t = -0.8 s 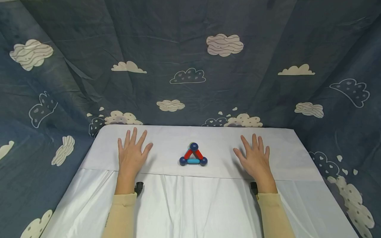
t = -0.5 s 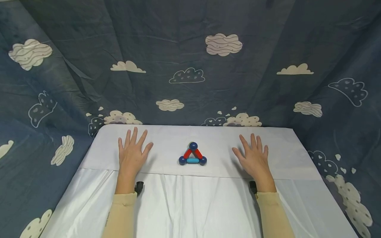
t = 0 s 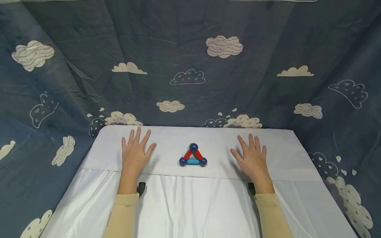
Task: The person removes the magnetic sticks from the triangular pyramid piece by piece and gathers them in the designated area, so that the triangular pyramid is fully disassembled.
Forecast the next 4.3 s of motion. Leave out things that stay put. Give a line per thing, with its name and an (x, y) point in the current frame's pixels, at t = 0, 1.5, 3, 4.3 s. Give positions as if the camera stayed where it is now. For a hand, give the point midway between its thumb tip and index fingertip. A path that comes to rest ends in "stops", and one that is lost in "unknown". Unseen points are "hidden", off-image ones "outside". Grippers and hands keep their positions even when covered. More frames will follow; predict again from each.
dark blue magnetic ball: (194, 147) (194, 147) (194, 147) (175, 144)
red magnetic stick: (188, 155) (188, 155) (187, 153) (179, 154)
left hand: (158, 137) (195, 141) (202, 147) (181, 142)

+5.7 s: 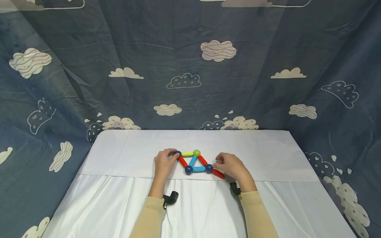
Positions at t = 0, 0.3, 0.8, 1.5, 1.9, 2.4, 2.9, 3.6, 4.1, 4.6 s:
magnetic stick-and-ball pyramid: (197, 164) (206, 167) (205, 169) (209, 173) (210, 173) (210, 173) (211, 172) (211, 166) (209, 156) (210, 155)
dark blue magnetic ball: (178, 154) (187, 158) (190, 160) (191, 166) (191, 166) (190, 166) (190, 167) (189, 165) (185, 162) (184, 160)
red magnetic stick: (183, 162) (192, 166) (196, 168) (200, 172) (200, 172) (200, 172) (200, 173) (199, 168) (194, 163) (194, 162)
yellow-green magnetic stick: (188, 154) (196, 158) (200, 159) (202, 162) (202, 162) (203, 161) (205, 160) (203, 155) (197, 150) (197, 150)
lime green magnetic ball: (196, 153) (206, 156) (209, 158) (211, 161) (211, 161) (211, 161) (213, 160) (212, 153) (204, 147) (205, 147)
left hand: (184, 152) (192, 155) (197, 157) (204, 168) (205, 169) (204, 169) (204, 169) (202, 166) (197, 161) (193, 158)
right hand: (219, 163) (216, 154) (210, 156) (209, 161) (208, 162) (209, 161) (211, 159) (212, 153) (206, 158) (201, 163)

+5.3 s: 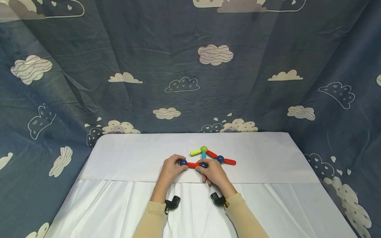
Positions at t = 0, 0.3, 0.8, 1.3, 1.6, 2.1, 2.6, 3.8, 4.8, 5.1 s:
dark blue magnetic ball: (183, 163) (181, 161) (176, 156) (148, 143) (134, 140) (131, 145) (136, 148) stops
left hand: (193, 161) (190, 160) (183, 154) (154, 142) (141, 138) (136, 144) (142, 147) (157, 139) (197, 162) (196, 163)

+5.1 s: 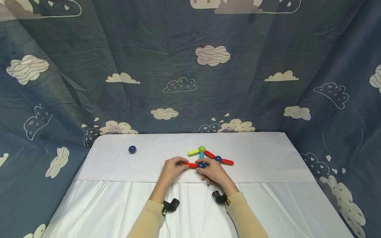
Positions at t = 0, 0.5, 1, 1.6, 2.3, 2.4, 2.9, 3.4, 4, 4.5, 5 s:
magnetic stick-and-ball pyramid: (207, 157) (207, 158) (208, 158) (207, 157) (208, 157) (208, 157) (208, 157) (207, 157) (201, 163) (199, 166) (203, 171)
red magnetic stick: (191, 165) (191, 166) (189, 162) (178, 141) (173, 144) stops
yellow-green magnetic stick: (193, 152) (193, 152) (193, 152) (193, 152) (193, 152) (193, 152) (193, 152) (193, 152) (187, 159) (186, 161) (189, 163)
lime green magnetic ball: (202, 149) (202, 149) (202, 149) (202, 149) (202, 149) (202, 149) (202, 149) (202, 149) (195, 156) (195, 158) (198, 161)
left hand: (194, 163) (194, 164) (192, 161) (181, 141) (177, 142) (177, 143) (177, 144) (178, 144) (191, 158) (192, 161) (194, 163)

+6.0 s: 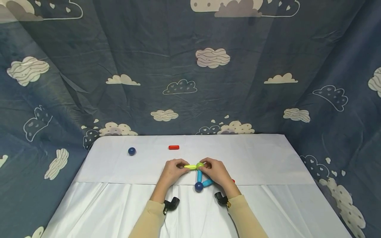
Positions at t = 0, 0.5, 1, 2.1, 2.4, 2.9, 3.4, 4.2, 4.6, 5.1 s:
yellow-green magnetic stick: (190, 167) (189, 165) (181, 151) (174, 150) stops
lime green magnetic ball: (199, 166) (199, 166) (199, 167) (200, 166) (199, 166) (199, 166) (200, 166) (194, 169) (193, 170) (191, 168)
left hand: (195, 166) (194, 164) (184, 151) (176, 149) (176, 149) (176, 149) (181, 154) (201, 167) stops

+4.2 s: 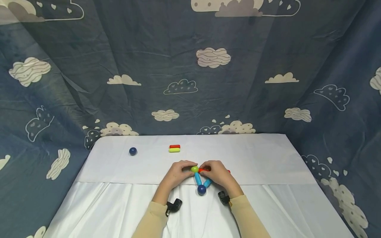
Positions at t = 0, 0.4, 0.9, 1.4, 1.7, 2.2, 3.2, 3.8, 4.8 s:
magnetic stick-and-ball pyramid: (203, 180) (204, 181) (207, 178) (209, 174) (207, 172) (209, 168) (212, 161) stops
lime green magnetic ball: (195, 169) (194, 169) (192, 168) (189, 167) (187, 166) (187, 166) (188, 166) (187, 165) (172, 150)
left hand: (202, 167) (201, 168) (200, 167) (198, 165) (196, 165) (196, 164) (196, 164) (195, 163) (178, 148)
right hand: (205, 170) (205, 170) (210, 165) (214, 159) (212, 157) (205, 175) (206, 170) stops

